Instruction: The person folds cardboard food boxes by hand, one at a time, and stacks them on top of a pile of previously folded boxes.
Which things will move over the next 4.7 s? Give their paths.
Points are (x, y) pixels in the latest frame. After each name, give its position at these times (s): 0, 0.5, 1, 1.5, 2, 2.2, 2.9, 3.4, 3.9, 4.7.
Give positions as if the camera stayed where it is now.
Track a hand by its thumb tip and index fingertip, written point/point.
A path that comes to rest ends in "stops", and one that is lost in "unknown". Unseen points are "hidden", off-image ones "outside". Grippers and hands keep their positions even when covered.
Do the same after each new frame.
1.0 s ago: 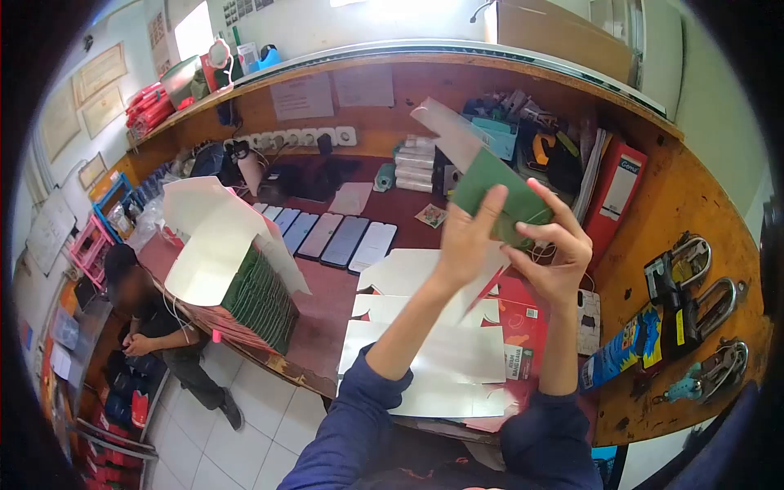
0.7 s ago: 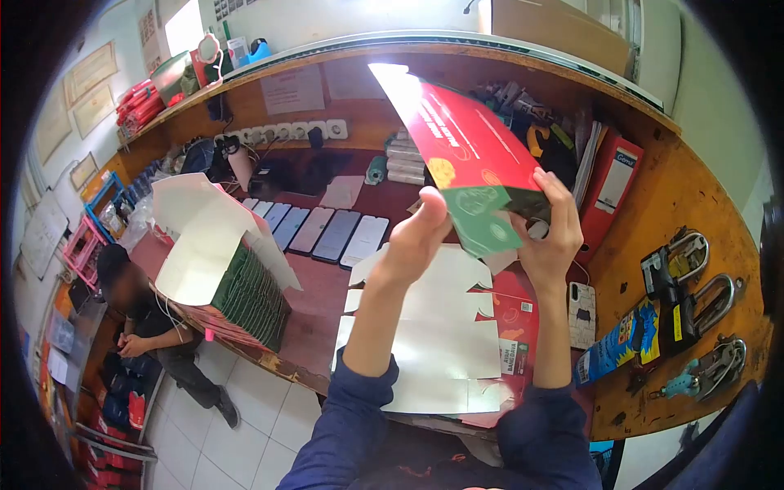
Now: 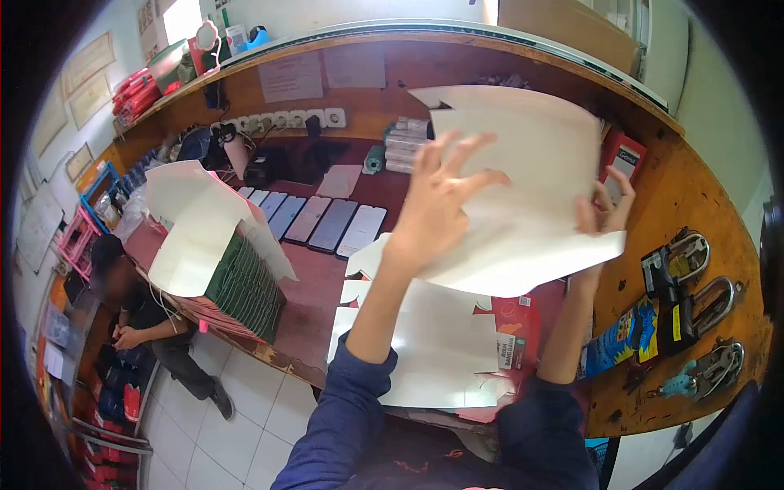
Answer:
red and green cardboard food box: (514, 196) (483, 243) (487, 189) (423, 185) (430, 196) (427, 199) (363, 211) (326, 209) (136, 284) (164, 225)
left hand: (458, 193)/(503, 173) (495, 258)/(508, 195) (480, 164)/(504, 172) (476, 158)/(465, 128) (492, 165)/(492, 155) (472, 156)/(484, 154) (393, 243)/(402, 202) (408, 266)/(409, 232) (220, 329)/(213, 306) (196, 255)/(190, 209)
right hand: (571, 192)/(600, 166) (567, 177)/(539, 165) (497, 190)/(507, 157) (521, 285)/(583, 192) (540, 238)/(549, 170) (547, 243)/(514, 210) (464, 239)/(503, 195) (401, 294)/(457, 264) (255, 316)/(237, 249) (224, 282)/(206, 277)

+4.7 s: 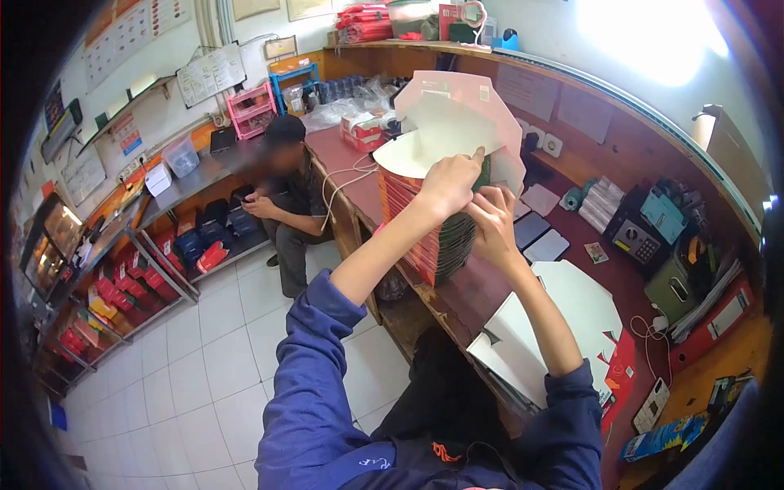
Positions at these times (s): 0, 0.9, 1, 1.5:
left hand: (462, 181)/(478, 146) (412, 144)/(421, 150) (411, 149)/(421, 155) (419, 149)/(419, 147)
right hand: (476, 215)/(467, 202) (444, 218)/(456, 181) (443, 219)/(453, 186) (492, 241)/(491, 199)

